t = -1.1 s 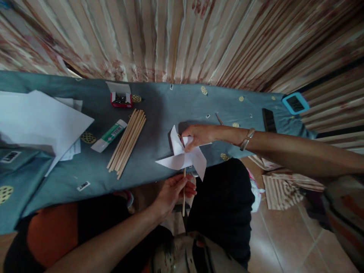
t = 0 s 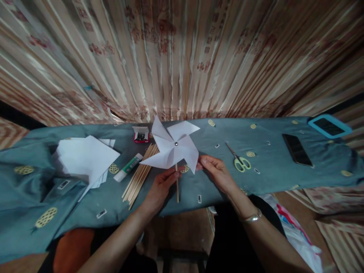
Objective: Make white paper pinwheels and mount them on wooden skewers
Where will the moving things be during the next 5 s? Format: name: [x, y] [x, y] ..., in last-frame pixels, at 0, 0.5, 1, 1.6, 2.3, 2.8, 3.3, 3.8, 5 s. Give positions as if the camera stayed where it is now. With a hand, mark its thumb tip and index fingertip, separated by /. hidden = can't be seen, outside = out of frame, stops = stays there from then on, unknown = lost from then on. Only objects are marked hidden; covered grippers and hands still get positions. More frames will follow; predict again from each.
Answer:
white paper pinwheel on a wooden stick: [176, 143] [176, 138] [175, 137] [184, 140] [186, 142] [185, 141] [184, 140] [184, 141] [187, 143]
left hand: [182, 172]/[183, 169] [182, 170]/[182, 164] [182, 174]/[179, 170] [184, 176]/[183, 172] [183, 177]/[182, 179] [183, 177]/[181, 172] [182, 177]/[183, 173] [183, 176]/[183, 173] [184, 178]/[184, 178]
right hand: [198, 162]/[193, 165] [174, 190]/[177, 190] [189, 174]/[187, 173] [201, 156]/[198, 155] [225, 138]/[222, 135] [209, 147]/[207, 146] [204, 153]/[202, 157] [199, 157]/[197, 162] [209, 144]/[209, 140]

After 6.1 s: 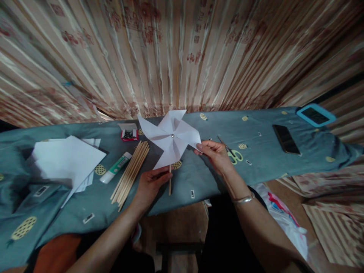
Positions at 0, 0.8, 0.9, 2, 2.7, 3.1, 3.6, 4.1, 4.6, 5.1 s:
white paper pinwheel on a wooden stick: [173, 136] [174, 137] [174, 137] [178, 141] stops
left hand: [174, 174]/[171, 168] [174, 175]/[174, 170] [174, 175]/[174, 171] [177, 180]/[175, 180] [175, 180]/[175, 178] [176, 180]/[174, 174] [175, 179]/[174, 175] [174, 180]/[174, 176] [176, 181]/[174, 179] [175, 181]/[175, 180]
right hand: [196, 146]/[196, 148] [179, 170]/[176, 170] [180, 170]/[176, 169] [207, 124]/[191, 134] [201, 145]/[202, 145] [199, 151]/[200, 152] [193, 161]/[191, 160] [186, 170]/[184, 169] [185, 173]/[186, 175] [210, 139]/[209, 130]

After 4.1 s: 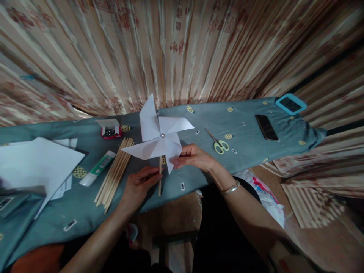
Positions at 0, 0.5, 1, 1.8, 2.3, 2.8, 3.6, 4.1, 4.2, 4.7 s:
white paper pinwheel on a wooden stick: [162, 136] [162, 136] [164, 136] [158, 135] [156, 135] [158, 135] [134, 131] [163, 111] [179, 103] [227, 105]
left hand: [162, 175]/[163, 172] [164, 176]/[162, 174] [163, 176]/[163, 175] [164, 174]/[161, 170] [163, 174]/[161, 170] [162, 175]/[162, 170] [158, 171]/[156, 165] [161, 175]/[158, 164] [161, 176]/[159, 167] [159, 177]/[158, 168]
right hand: [172, 164]/[172, 164] [172, 167]/[173, 169] [195, 131]/[195, 122] [183, 145]/[186, 151] [175, 156]/[178, 163] [169, 165]/[170, 169] [152, 188]/[158, 185] [174, 162]/[176, 164] [187, 151]/[188, 154] [231, 135]/[232, 139]

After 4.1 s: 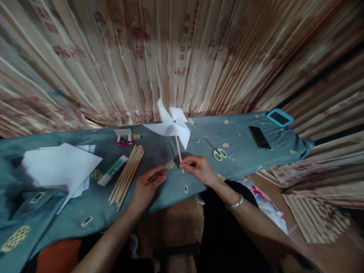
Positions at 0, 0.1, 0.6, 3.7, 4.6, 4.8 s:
white paper pinwheel on a wooden stick: [174, 123] [186, 117] [223, 118] [231, 125] stops
square white paper sheet: [71, 168] [71, 168] [71, 168] [74, 170] [80, 157] [107, 151]
left hand: [169, 175]/[165, 168] [169, 177]/[166, 170] [168, 177]/[165, 171] [188, 211]/[193, 207] [183, 207]/[188, 206] [182, 202]/[186, 204]
right hand: [179, 165]/[181, 168] [190, 156]/[191, 160] [229, 144]/[230, 148] [88, 164]/[99, 163] [109, 145]/[113, 150] [134, 144]/[141, 150]

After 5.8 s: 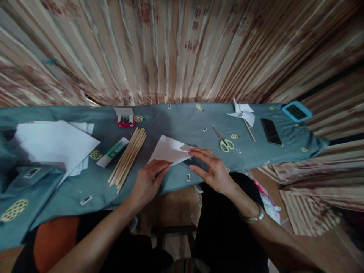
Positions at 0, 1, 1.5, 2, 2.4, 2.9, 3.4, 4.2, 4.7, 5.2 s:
square white paper sheet: [168, 152] [163, 152] [163, 151] [163, 151] [164, 150] [168, 150] [168, 153] [180, 136] [175, 150] [172, 154]
left hand: [169, 167]/[174, 167] [178, 181]/[175, 161] [177, 180]/[173, 160] [177, 182]/[173, 161] [177, 180]/[173, 160] [172, 184]/[168, 164] [152, 200]/[154, 179] [173, 167]/[176, 147] [165, 165]/[170, 165] [161, 171]/[166, 169]
right hand: [191, 166]/[187, 156] [172, 141]/[171, 143] [172, 141]/[171, 142] [172, 143]/[170, 138] [173, 155]/[176, 139] [192, 148]/[195, 136] [197, 145]/[198, 135] [196, 142]/[196, 144] [184, 171]/[181, 170] [189, 155]/[181, 152]

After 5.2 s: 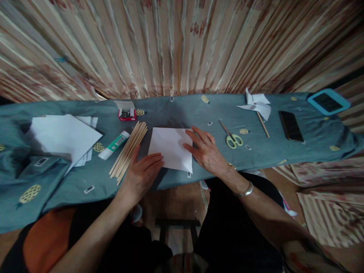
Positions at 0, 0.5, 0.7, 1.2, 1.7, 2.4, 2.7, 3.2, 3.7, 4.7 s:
left hand: [159, 166]/[165, 164] [157, 173]/[162, 171] [162, 172]/[167, 166] [163, 170]/[167, 169] [174, 172]/[182, 159] unknown
right hand: [190, 150]/[182, 147] [196, 160]/[191, 161] [194, 160]/[191, 161] [190, 166]/[187, 168] [191, 155]/[191, 155] [194, 153]/[196, 155] [194, 153]/[196, 156] [194, 153]/[197, 156] [184, 159]/[186, 147] [206, 156]/[205, 145]

